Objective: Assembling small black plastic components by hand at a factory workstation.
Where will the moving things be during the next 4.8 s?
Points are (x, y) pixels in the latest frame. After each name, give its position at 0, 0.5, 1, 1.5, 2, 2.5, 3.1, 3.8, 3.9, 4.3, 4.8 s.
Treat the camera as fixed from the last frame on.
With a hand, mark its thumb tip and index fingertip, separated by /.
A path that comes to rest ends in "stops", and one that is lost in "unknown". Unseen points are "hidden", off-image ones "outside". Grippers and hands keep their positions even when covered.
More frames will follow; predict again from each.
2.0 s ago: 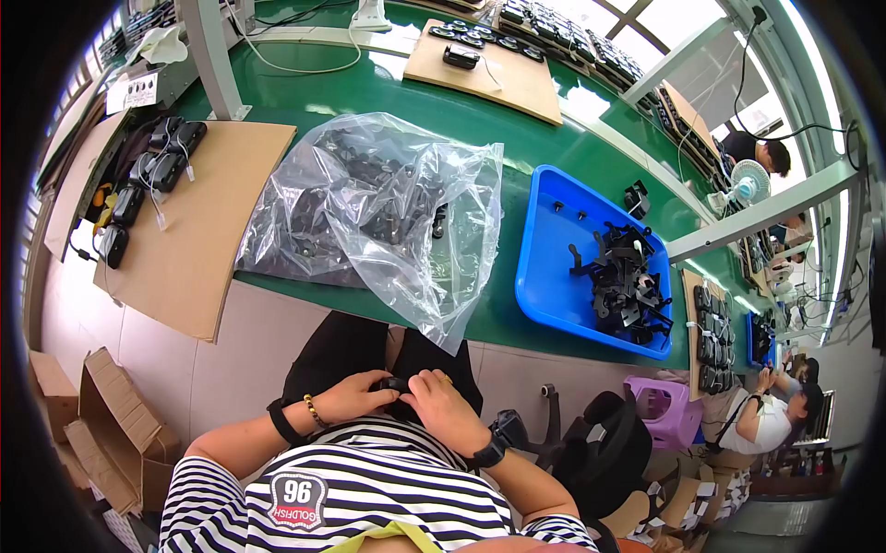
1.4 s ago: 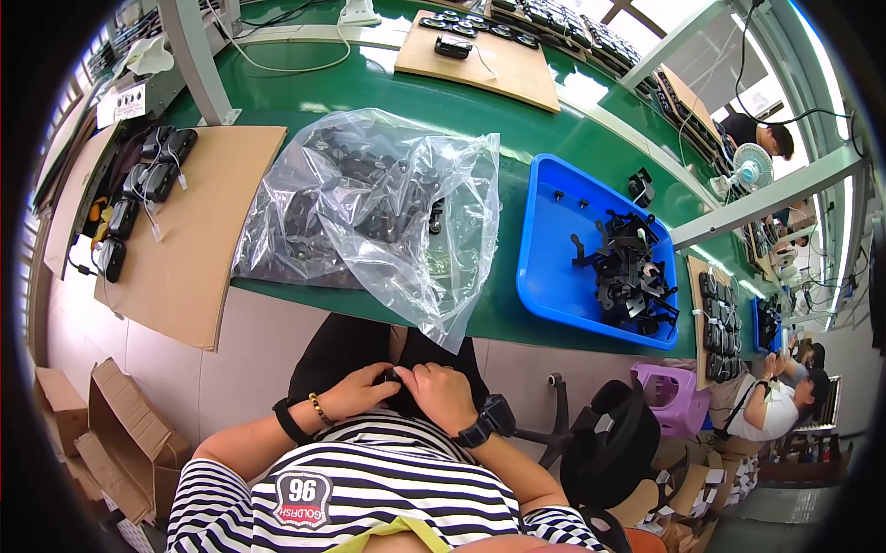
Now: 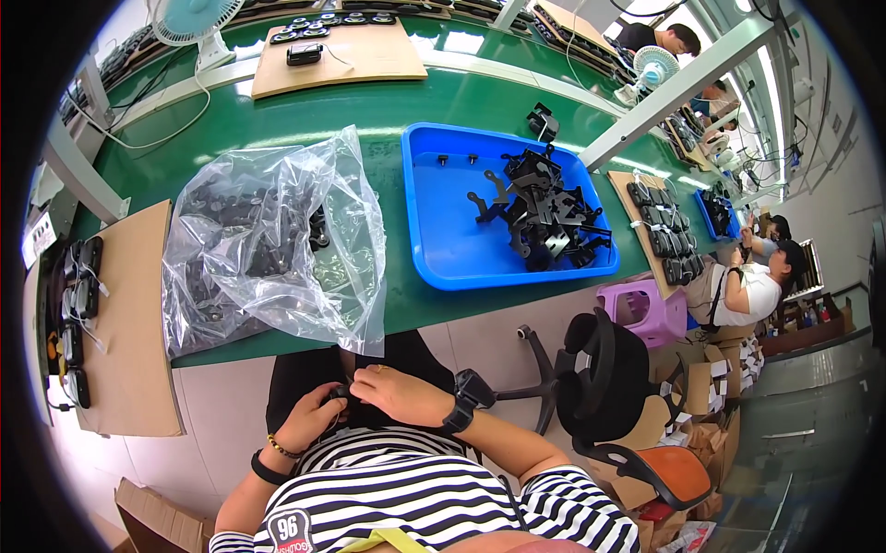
black lamp unit with wire: (346, 395) (347, 403) (350, 397) (354, 389) (355, 384) (355, 389) (364, 391) (361, 393) (366, 394) (366, 396) (372, 400)
left hand: (341, 400)/(345, 386) (348, 410)/(343, 392) (352, 405)/(352, 387) (352, 398)/(356, 387) (347, 391)/(348, 383) (351, 396)/(351, 382) (355, 400)/(355, 386) (354, 400)/(357, 390) (356, 400)/(359, 390) (356, 404)/(357, 392) (362, 406)/(360, 391)
right hand: (362, 404)/(363, 394) (359, 405)/(370, 395) (368, 403)/(375, 388) (368, 395)/(373, 381) (356, 386)/(357, 369) (358, 391)/(358, 378) (366, 394)/(363, 379) (367, 396)/(367, 380) (371, 398)/(370, 383) stops

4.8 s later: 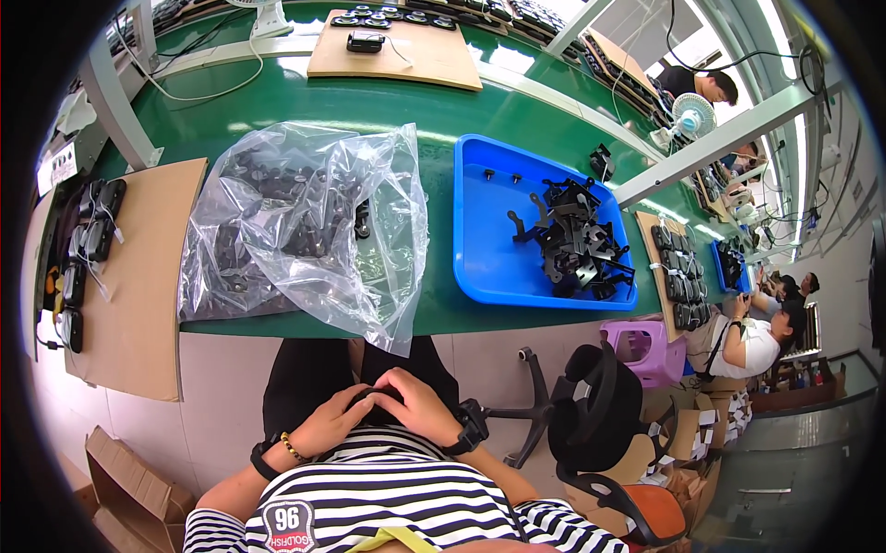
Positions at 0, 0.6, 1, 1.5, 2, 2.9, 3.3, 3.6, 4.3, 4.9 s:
black lamp unit with wire: (377, 397) (373, 395) (377, 393) (380, 393) (382, 397) (381, 394) (383, 405) (381, 400) (389, 393) (396, 69)
left hand: (367, 402)/(364, 386) (365, 400)/(363, 389) (373, 397)/(372, 382) (368, 395)/(373, 387) (369, 397)/(374, 391) (366, 396)/(372, 387) (370, 407)/(374, 394) (372, 405)/(374, 390) (366, 385)/(377, 381) (168, 414)/(173, 387)
right hand: (376, 397)/(378, 384) (375, 402)/(373, 385) (380, 398)/(378, 383) (381, 400)/(382, 386) (382, 398)/(384, 384) (384, 405)/(383, 391) (388, 411)/(385, 395) (385, 404)/(384, 391) (384, 399)/(382, 377) (390, 66)/(402, 55)

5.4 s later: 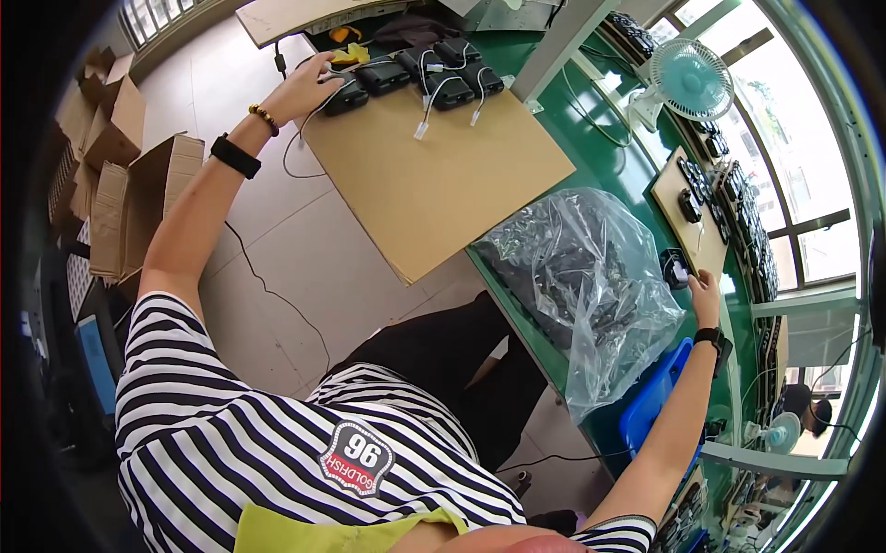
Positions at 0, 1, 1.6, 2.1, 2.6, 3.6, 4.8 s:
black lamp unit with wire: (341, 94) (498, 365) (485, 437) (483, 409) (488, 415) (480, 422) (476, 427)
black metal bracket: hidden hidden hidden (670, 428) (571, 452) (505, 435) (501, 436)
left hand: (342, 81)/(333, 55) (473, 384)/(537, 339) (483, 443)/(502, 421) (493, 409)/(500, 390) (510, 419)/(505, 400) (500, 417)/(500, 412) (507, 423)/(495, 418)
right hand: (689, 276)/(699, 270) (484, 373)/(507, 333) (525, 462)/(532, 448) (669, 415)/(678, 426) (562, 479)/(568, 454) (475, 463)/(486, 450) (516, 437)/(509, 429)

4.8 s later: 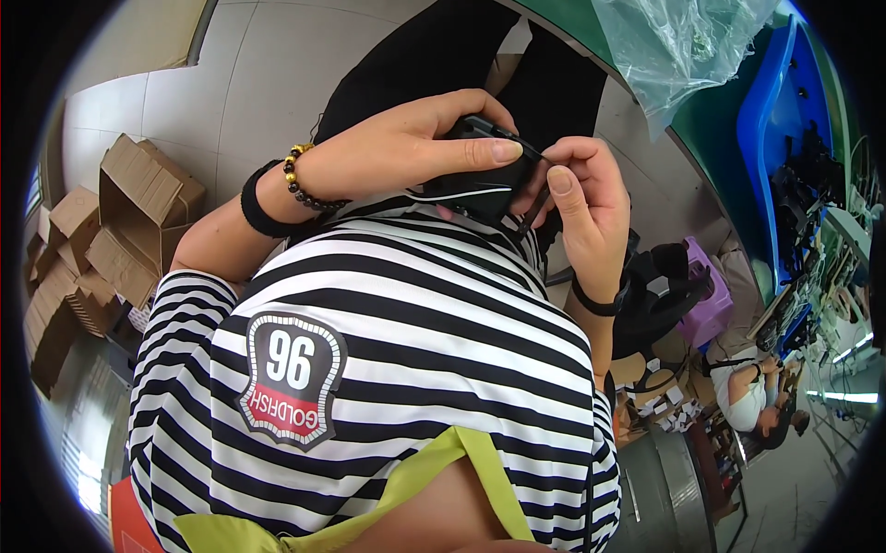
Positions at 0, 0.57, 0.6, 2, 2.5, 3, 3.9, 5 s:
black lamp unit with wire: (478, 169) (494, 162) (494, 161) (490, 146) (504, 146) (477, 132) (492, 120) (481, 108)
black metal bracket: (527, 173) (523, 212) (524, 212) (512, 190) (522, 187) hidden hidden hidden
small black screw: hidden hidden hidden (620, 137) (538, 149) hidden hidden hidden
left hand: (517, 149)/(512, 140) (505, 177)/(517, 135) (505, 180)/(515, 140) (492, 157)/(508, 126) (517, 172)/(533, 133) (489, 162)/(507, 122) (493, 141)/(508, 99) (486, 121)/(500, 84)
right hand: (553, 169)/(541, 154) (516, 218)/(547, 183) (509, 223)/(542, 187) (618, 153)/(637, 134) (535, 169)/(546, 157) (522, 159)/(525, 136) (509, 116)/(526, 131) (505, 110)/(513, 127)

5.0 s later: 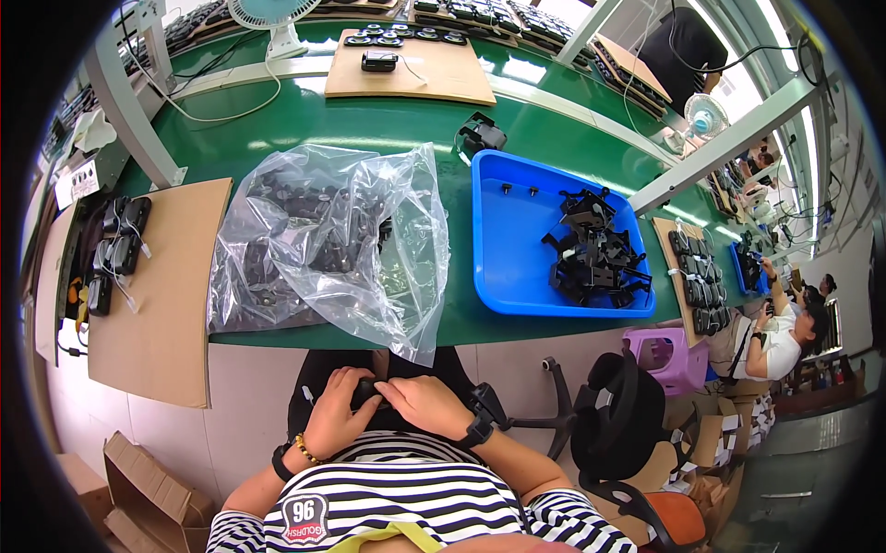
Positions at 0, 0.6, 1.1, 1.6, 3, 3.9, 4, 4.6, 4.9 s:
black lamp unit with wire: (368, 395) (366, 392) (365, 392) (363, 387) (382, 398) (387, 399) stops
left hand: (375, 401)/(369, 377) (374, 402)/(370, 377) (375, 401)/(372, 375) (371, 396)/(367, 372) (390, 405)/(385, 378) (398, 415)/(394, 382) stops
right hand: (381, 389)/(395, 394) (380, 399)/(389, 385) (377, 390)/(394, 385) (381, 394)/(386, 381) (401, 396)/(408, 386) (407, 401)/(409, 382) (400, 402)/(403, 382) stops

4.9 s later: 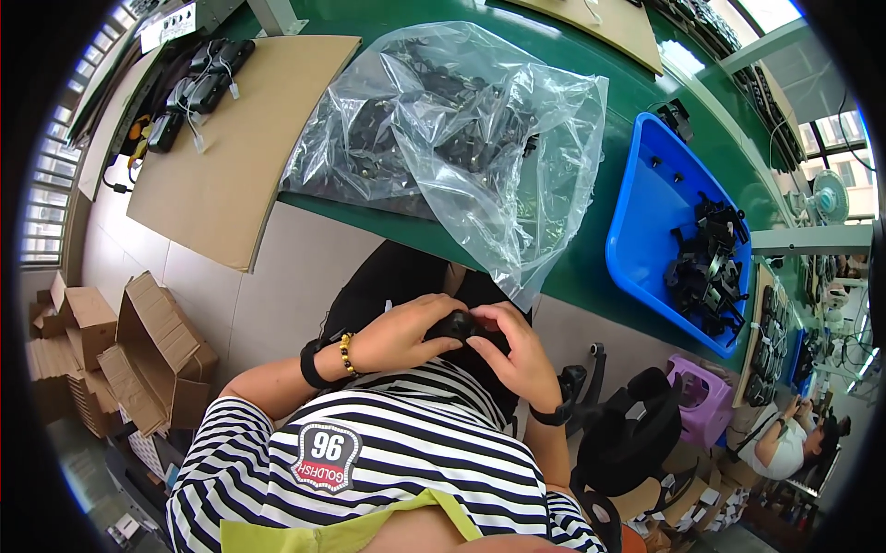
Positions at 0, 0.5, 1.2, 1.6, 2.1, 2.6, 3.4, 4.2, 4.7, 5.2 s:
black lamp unit with wire: (455, 329) (454, 332) (453, 327) (450, 320) (449, 319) (444, 323) (451, 325) (446, 328) (440, 320) (435, 319)
left hand: (456, 347)/(466, 313) (454, 350)/(464, 318) (450, 346)/(461, 312) (451, 342)/(461, 308) (450, 343)/(459, 311) (445, 343)/(458, 310) (446, 343)/(457, 308) (455, 365)/(455, 319) (445, 347)/(441, 307) (441, 343)/(436, 309)
right hand: (467, 336)/(473, 312) (466, 337)/(471, 314) (461, 329)/(470, 307) (463, 329)/(470, 307) (459, 329)/(467, 311) (457, 331)/(466, 311) (462, 331)/(469, 314) (450, 334)/(469, 318) (442, 331)/(463, 312) (437, 327)/(453, 307)

